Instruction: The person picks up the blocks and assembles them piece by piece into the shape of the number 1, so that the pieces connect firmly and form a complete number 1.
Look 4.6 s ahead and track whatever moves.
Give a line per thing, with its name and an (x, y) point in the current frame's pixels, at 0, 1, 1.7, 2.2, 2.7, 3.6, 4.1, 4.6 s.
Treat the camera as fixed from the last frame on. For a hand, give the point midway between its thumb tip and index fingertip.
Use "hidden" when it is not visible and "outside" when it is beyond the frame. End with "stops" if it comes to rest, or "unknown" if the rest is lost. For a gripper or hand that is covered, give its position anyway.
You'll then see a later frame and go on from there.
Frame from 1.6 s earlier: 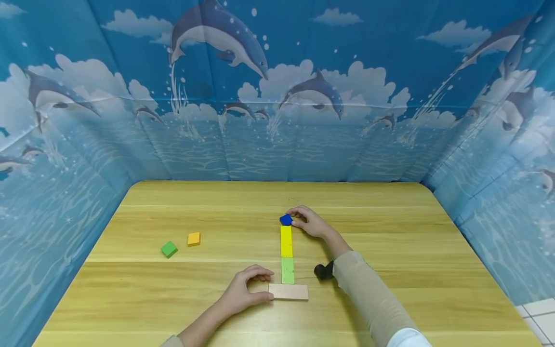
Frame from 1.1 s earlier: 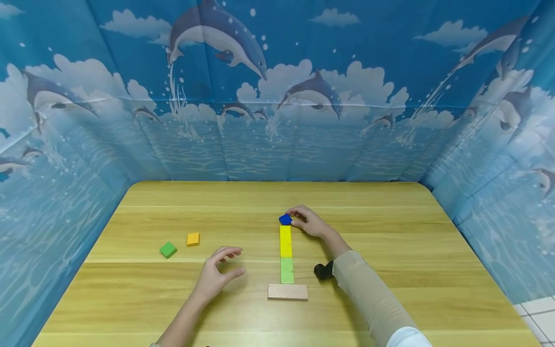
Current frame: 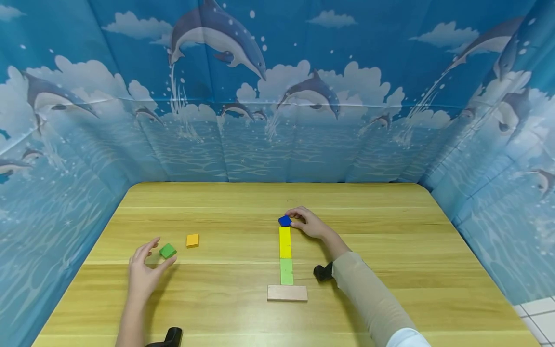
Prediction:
green square block: (167, 251) (167, 251) (167, 249) (166, 248) (174, 244) (213, 230) (233, 225) (251, 223)
left hand: (175, 249) (174, 254) (172, 253) (172, 251) (179, 248) (219, 234) (240, 229) (258, 226)

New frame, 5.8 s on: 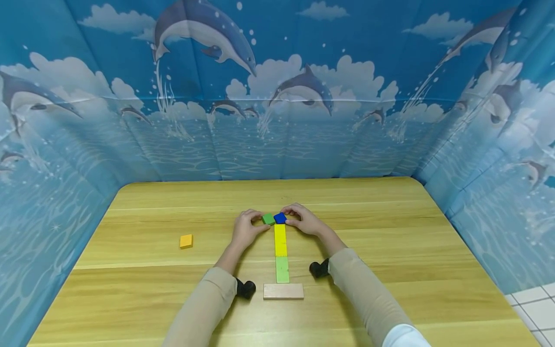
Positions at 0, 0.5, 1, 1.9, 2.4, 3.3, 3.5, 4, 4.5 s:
left hand: (276, 220) (278, 222) (278, 223) (279, 224) (278, 223) (250, 227) (239, 229) (214, 235) (199, 239)

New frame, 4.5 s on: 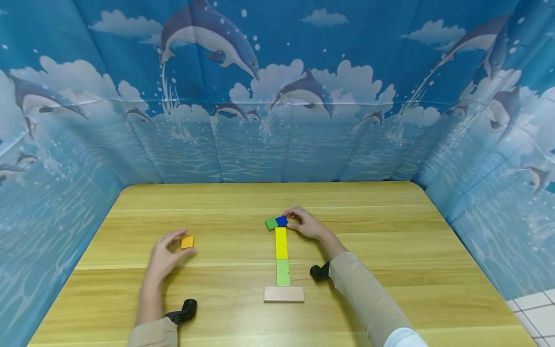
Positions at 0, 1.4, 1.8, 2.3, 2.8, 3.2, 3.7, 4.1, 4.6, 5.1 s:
orange square block: (187, 242) (187, 242) (187, 242) (188, 242) (187, 241) (201, 235) (223, 234) (239, 232) (253, 234) (262, 231)
left hand: (200, 240) (192, 244) (193, 243) (193, 243) (193, 243) (207, 239) (230, 237) (246, 235) (261, 235) (269, 234)

